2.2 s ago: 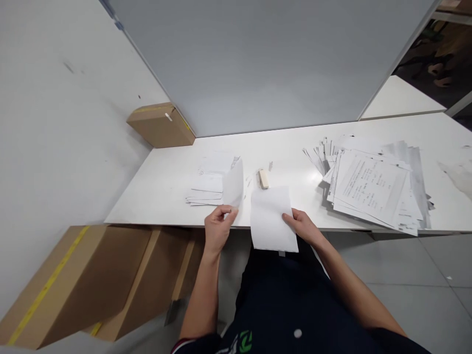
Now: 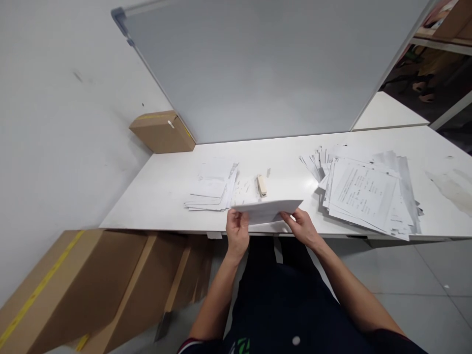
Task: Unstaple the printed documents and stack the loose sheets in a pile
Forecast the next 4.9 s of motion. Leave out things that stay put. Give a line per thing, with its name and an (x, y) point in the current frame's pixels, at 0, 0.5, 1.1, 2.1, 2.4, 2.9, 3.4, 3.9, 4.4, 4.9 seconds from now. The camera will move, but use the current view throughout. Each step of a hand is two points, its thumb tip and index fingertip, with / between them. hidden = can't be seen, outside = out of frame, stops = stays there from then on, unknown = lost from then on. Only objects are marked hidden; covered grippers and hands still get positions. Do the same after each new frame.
white paper set with faint print: (267, 209) (290, 227) (288, 216) (362, 187) stops
printed paper set with text block: (211, 182) (211, 182) (211, 182) (211, 182) (211, 182) (211, 182) (230, 186) (259, 202) (255, 208) (251, 209)
left hand: (246, 214)/(246, 212) (261, 217)/(261, 222) (258, 201)/(262, 189) (241, 201)/(240, 194) (221, 200)/(217, 192) (220, 197)/(216, 193) (238, 209)/(240, 207) (274, 229)/(273, 232) (261, 226)/(260, 223) (264, 236)/(268, 218)
right hand: (283, 214)/(278, 210) (300, 222)/(296, 223) (299, 213)/(297, 215) (389, 188)/(397, 191) (322, 205)/(323, 198) (281, 219)/(277, 218) (279, 217)/(276, 220) (276, 218)/(275, 223) (270, 219)/(268, 221) (268, 220)/(268, 224)

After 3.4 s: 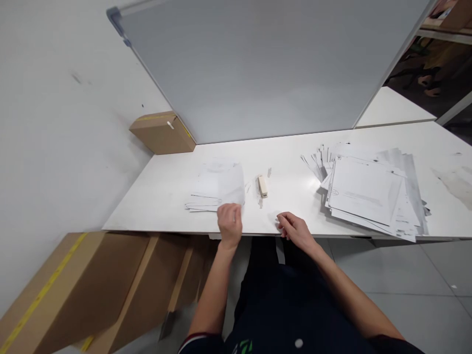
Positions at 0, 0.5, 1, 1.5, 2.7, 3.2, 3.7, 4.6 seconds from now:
printed paper set with text block: (229, 187) (259, 203) (255, 209) (251, 210) (258, 212) (250, 211) (265, 203) (262, 197)
left hand: (238, 209)/(240, 208) (275, 229)/(274, 233) (262, 227)/(261, 224) (265, 237)/(269, 219) (241, 230)/(237, 231) (237, 224)/(236, 223) (246, 208)/(247, 207) (248, 208)/(249, 204)
right hand: (280, 218)/(277, 221) (277, 219)/(276, 224) (271, 219)/(269, 221) (269, 221)/(269, 224) (276, 215)/(274, 223) (273, 219)/(272, 223) (282, 204)/(279, 199) (279, 206)/(275, 200)

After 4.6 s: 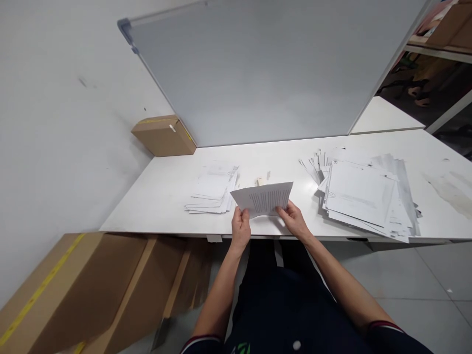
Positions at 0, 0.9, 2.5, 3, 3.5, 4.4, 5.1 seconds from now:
printed paper set with text block: (263, 199) (289, 228) (357, 193) stops
printed paper set with paragraphs: (213, 185) (213, 185) (213, 185) (213, 185) (224, 181) (250, 225) (257, 235)
left hand: (248, 209)/(250, 206) (254, 203)/(256, 207) (223, 199)/(221, 193) (221, 195)/(219, 193) (214, 193)/(216, 197) (231, 243)/(235, 239) (227, 240)/(227, 241)
right hand: (279, 208)/(275, 202) (298, 231)/(292, 228) unknown

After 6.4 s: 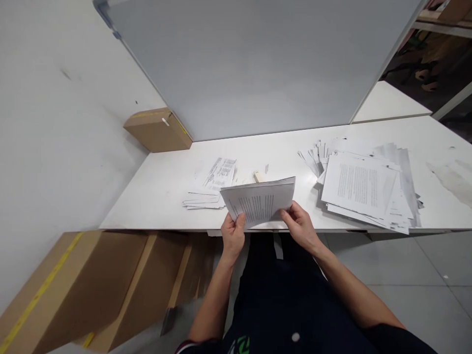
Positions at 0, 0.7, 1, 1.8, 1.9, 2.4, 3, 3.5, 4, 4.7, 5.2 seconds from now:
printed paper set with paragraphs: (259, 203) (257, 197) (259, 199) (263, 204) (263, 206) (271, 207) (292, 213) (290, 207) (322, 193) (352, 183) (352, 183)
left hand: (242, 215)/(242, 208) (242, 206)/(242, 203) (244, 207)/(243, 201) (248, 206)/(235, 193) (252, 211)/(244, 197) (253, 212)/(256, 209) (253, 195)/(254, 192) (254, 197)/(263, 185) (255, 196)/(260, 184) (218, 193)/(214, 187) (210, 191)/(215, 196)
right hand: (282, 211)/(278, 209) (275, 205)/(272, 202) (275, 205)/(271, 200) (304, 198)/(288, 199) (305, 200)/(289, 203) (294, 206)/(294, 211) (306, 212)/(307, 218) (304, 207)/(311, 214) (341, 201)/(347, 210) (298, 209)/(297, 199) (282, 213)/(278, 211)

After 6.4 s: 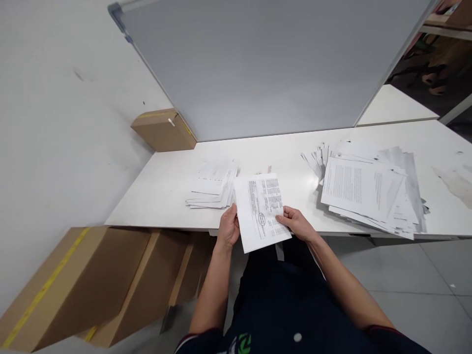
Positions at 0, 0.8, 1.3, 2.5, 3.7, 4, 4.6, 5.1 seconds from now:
printed paper set with table and stamp: (261, 211) (257, 208) (256, 205) (265, 198) (265, 197) (266, 203) (285, 219) (297, 216)
left hand: (236, 204)/(245, 202) (235, 206)/(233, 196) (236, 209)/(235, 206) (248, 205)/(249, 200) (249, 207)/(240, 194) (254, 209)/(255, 205) (251, 205)/(251, 208) (256, 196)/(259, 187)
right hand: (278, 216)/(275, 216) (283, 206)/(278, 208) (287, 208)/(281, 206) (281, 205)/(277, 197) (303, 196)/(289, 198) (295, 203)/(284, 204) (300, 210)/(303, 218) (308, 214)/(304, 215)

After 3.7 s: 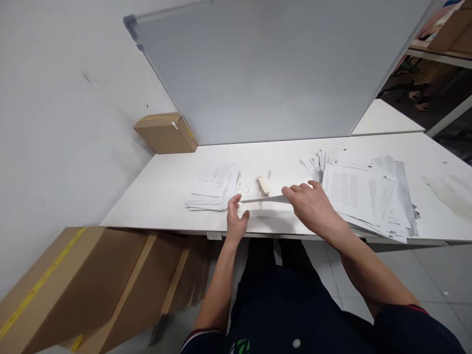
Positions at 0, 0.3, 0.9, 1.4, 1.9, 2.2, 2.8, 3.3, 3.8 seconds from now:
printed paper set with table and stamp: (265, 200) (266, 206) (285, 221) (296, 220) (292, 215) (313, 210) (352, 190) stops
left hand: (249, 210)/(241, 196) (254, 211)/(256, 208) (252, 208)/(252, 211) (256, 199)/(259, 190) (255, 201)/(265, 190) (257, 199)/(262, 187) (213, 198)/(213, 189) (216, 194)/(217, 189) (213, 192)/(214, 193)
right hand: (303, 198)/(289, 200) (295, 206)/(284, 206) (300, 213)/(302, 220) (307, 217)/(302, 219) (303, 214)/(300, 217) (327, 212)/(327, 215) (326, 203)/(326, 196) (284, 214)/(280, 215) (284, 215)/(280, 215)

